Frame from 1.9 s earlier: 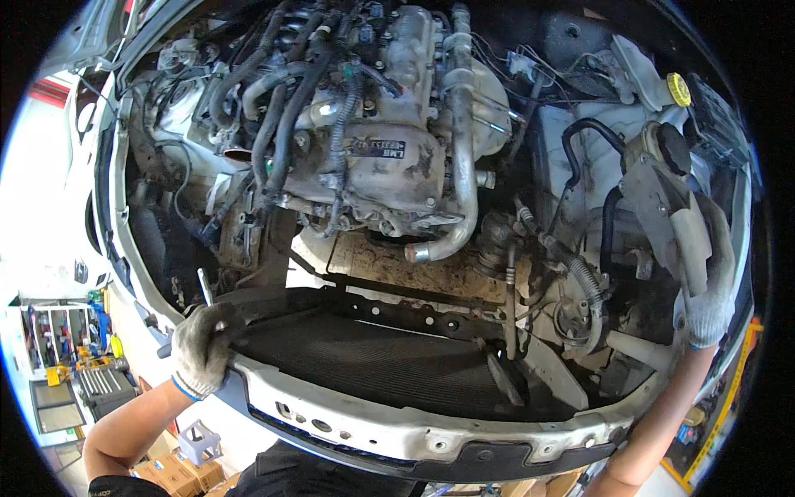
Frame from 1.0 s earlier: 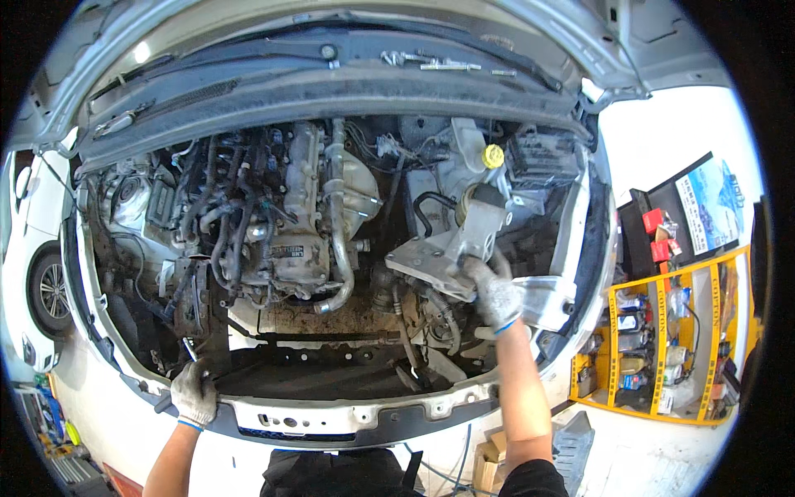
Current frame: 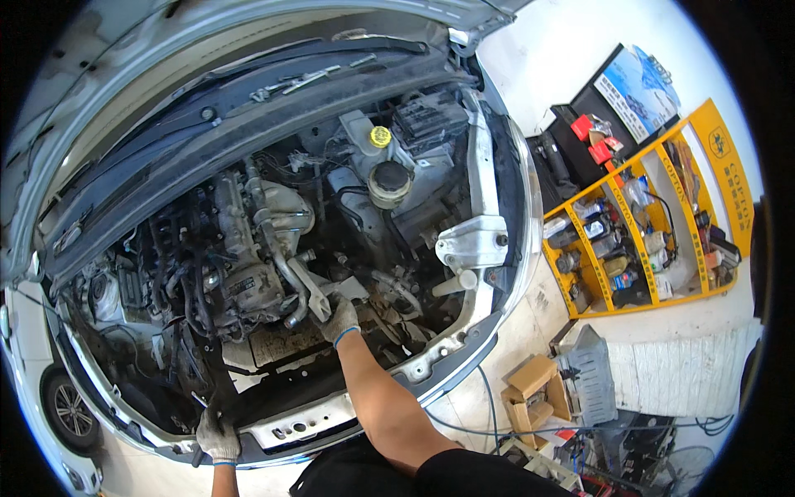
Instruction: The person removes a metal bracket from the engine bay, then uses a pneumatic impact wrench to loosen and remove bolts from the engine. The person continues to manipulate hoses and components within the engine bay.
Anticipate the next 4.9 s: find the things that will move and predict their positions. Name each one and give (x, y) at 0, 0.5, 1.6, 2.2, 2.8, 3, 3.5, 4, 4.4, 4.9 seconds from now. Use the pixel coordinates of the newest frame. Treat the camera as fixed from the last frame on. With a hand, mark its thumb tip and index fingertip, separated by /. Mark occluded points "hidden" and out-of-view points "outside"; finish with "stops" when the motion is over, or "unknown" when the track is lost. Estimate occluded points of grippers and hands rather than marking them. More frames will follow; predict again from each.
cast metal mounting bracket: (318, 292) (314, 294) (312, 297) (304, 283) (311, 270) (322, 278) (320, 289) (304, 300) (305, 298) (312, 275)
L-shaped chrome socket wrench: (201, 401) (200, 403) (227, 252) (236, 257) (236, 253) stops
left hand: (223, 418)/(215, 404) (224, 418)/(213, 409) (244, 279)/(244, 258) (250, 284)/(251, 262) (251, 285)/(249, 260) (250, 284)/(249, 260) stops
right hand: (334, 295)/(323, 292) (327, 303)/(318, 298) (318, 304)/(315, 306) (314, 306)/(314, 296) (312, 291)/(316, 281) (322, 291)/(324, 287) (324, 301)/(320, 298) (311, 319)/(306, 318) (307, 304)/(304, 308) (333, 266)/(335, 246)

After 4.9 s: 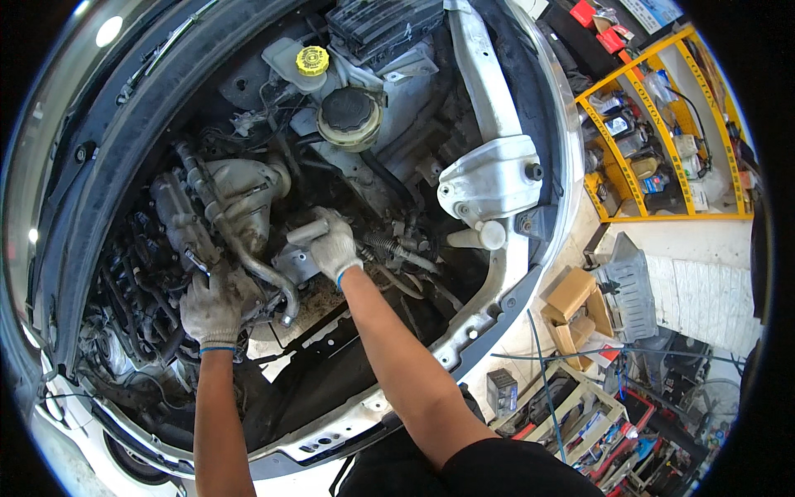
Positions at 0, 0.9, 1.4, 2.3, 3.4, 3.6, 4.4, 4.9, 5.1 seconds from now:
cast metal mounting bracket: (299, 252) (276, 245) (293, 232) (314, 231) (315, 236) (316, 240) (290, 282) (295, 303) (298, 321)
L-shaped chrome socket wrench: (200, 263) (202, 267) (208, 262) (209, 257) (196, 249) (193, 246) (229, 357) (238, 358) (241, 358)
left hand: (225, 289)/(216, 264) (229, 294)/(221, 270) (233, 287)/(226, 265) (233, 290)/(226, 266) (222, 283)/(216, 258) (216, 278)/(212, 255) (240, 351)/(229, 339) (252, 348)/(255, 324) (255, 356)/(261, 325)
right hand: (320, 234)/(316, 209) (270, 204)/(280, 202) (288, 250)/(297, 214) (325, 194)/(304, 204) (319, 183)/(313, 186) (326, 184)/(323, 188) (279, 220)/(263, 240) (301, 222)/(274, 228) (308, 242)/(276, 253)

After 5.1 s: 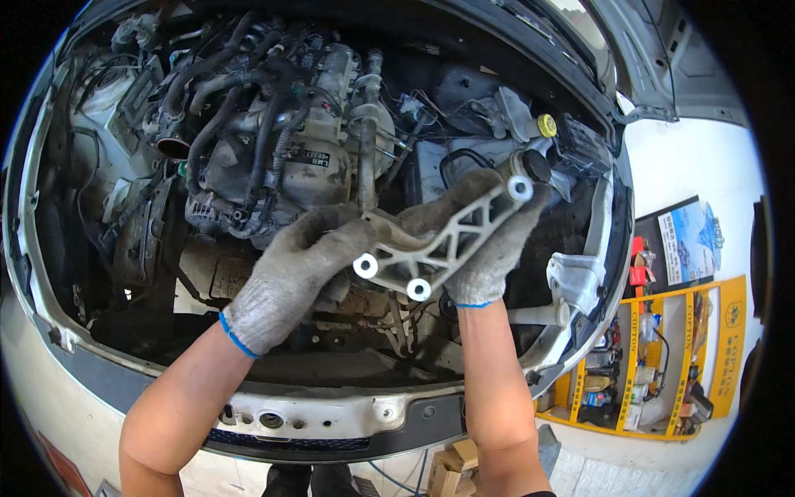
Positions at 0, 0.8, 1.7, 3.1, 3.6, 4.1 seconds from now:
cast metal mounting bracket: (441, 242) (442, 236) (419, 216) (401, 241) (432, 171) (433, 176)
L-shaped chrome socket wrench: (312, 217) (322, 237) hidden hidden hidden hidden
left hand: (366, 225)/(354, 219) (371, 240)/(354, 211) (341, 202)/(355, 198) (355, 215)/(375, 175) (290, 169)/(299, 161) (281, 185)/(284, 147)
right hand: (541, 193)/(483, 178) (551, 187)/(472, 167) (540, 158)/(473, 140) (421, 206)/(407, 199) (449, 163)/(406, 174) (452, 167)/(421, 160)

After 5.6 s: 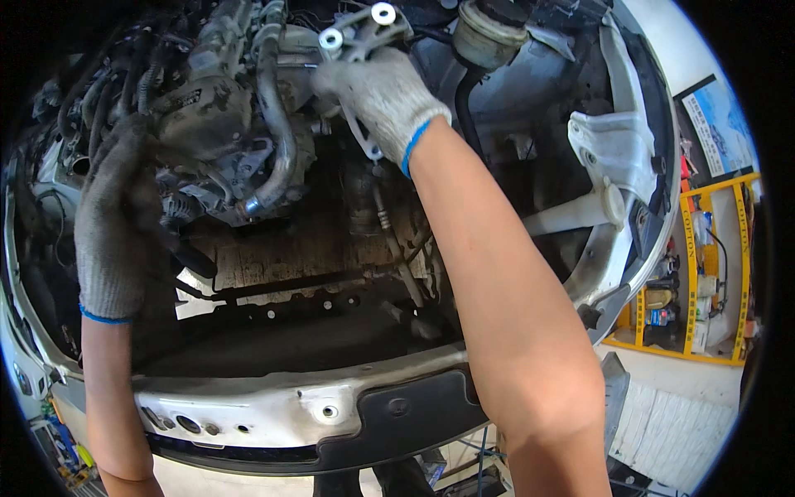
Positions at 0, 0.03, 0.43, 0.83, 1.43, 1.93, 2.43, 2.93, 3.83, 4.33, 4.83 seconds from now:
cast metal mounting bracket: (360, 43) (361, 46) (364, 21) (378, 10) (385, 25) outside hidden hidden hidden hidden outside
L-shaped chrome socket wrench: hidden hidden hidden hidden hidden hidden (128, 208) (124, 236) (125, 291) (229, 260) (239, 266)
left hand: (129, 141)/(150, 123) (130, 140)/(148, 123) (151, 145)/(159, 131) (161, 144)/(170, 129) (124, 155)/(134, 132) (144, 175)/(147, 155) (139, 255)/(127, 224) (138, 280)/(118, 245) (131, 337)/(103, 275) (246, 326)/(234, 269) (258, 340)/(250, 286)
right hand: (320, 88)/(339, 92) (319, 91)/(338, 94) (332, 100)/(351, 70) (351, 44)/(363, 37) (348, 63)/(398, 54) (353, 36)/(363, 54) (567, 97)/(573, 104) (537, 110)/(543, 114) (523, 89)/(527, 90) unknown

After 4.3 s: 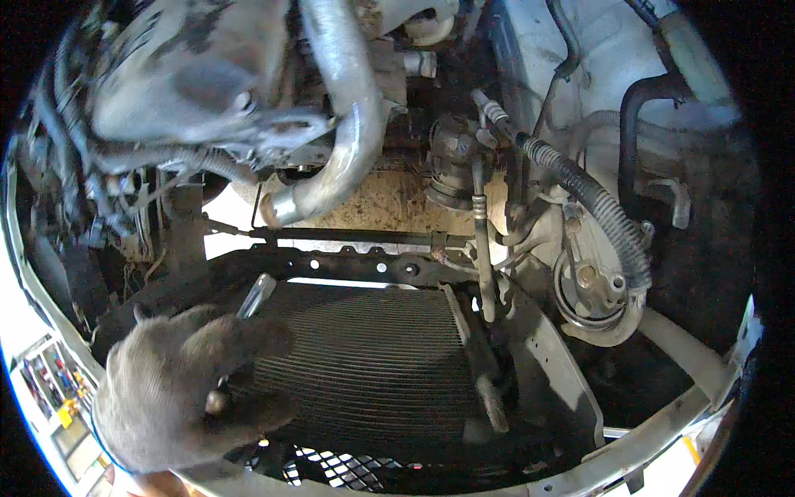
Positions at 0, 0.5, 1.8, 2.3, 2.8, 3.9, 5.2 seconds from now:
L-shaped chrome socket wrench: (248, 308) (265, 315) (252, 330) (259, 328) (257, 325) (431, 301) (314, 283)
left hand: (275, 410)/(255, 332) (290, 419)/(282, 337) (288, 415)/(267, 326) (289, 417)/(278, 314) (287, 415)/(282, 312) (485, 325)/(418, 260) (362, 308)/(316, 265)

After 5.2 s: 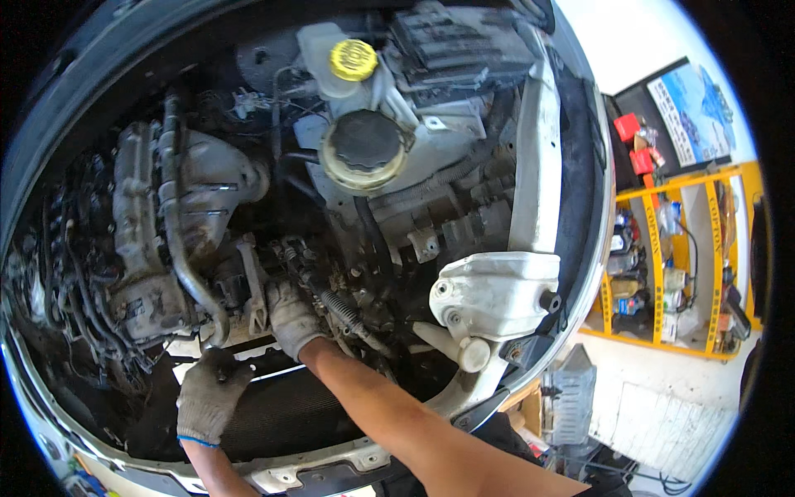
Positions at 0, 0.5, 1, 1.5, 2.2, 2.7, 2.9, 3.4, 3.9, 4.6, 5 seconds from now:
cast metal mounting bracket: (253, 283) (227, 313) (223, 311) (263, 296) (260, 282) (255, 291) (252, 293) (247, 297) (245, 287) (254, 281) (255, 287)
L-shaped chrome socket wrench: (227, 370) (193, 422) (100, 276) (102, 286) (107, 289) (107, 285) (107, 286) (101, 288) stops
left hand: (245, 374)/(228, 364) (184, 363)/(175, 353) (136, 287)/(120, 274) (141, 293)/(123, 276) (149, 296)/(127, 276) (146, 291)/(129, 275) (149, 293)/(128, 272) (141, 292)/(124, 275) stops
right hand: (285, 306)/(290, 294) (245, 320)/(240, 309) (253, 321)/(248, 305) (261, 335)/(264, 311) (261, 332)/(262, 324) (262, 330)/(271, 329) (260, 327)/(269, 324) (262, 336)/(267, 332) (242, 313)/(253, 310) (237, 323)/(259, 290) (238, 305)/(252, 293)

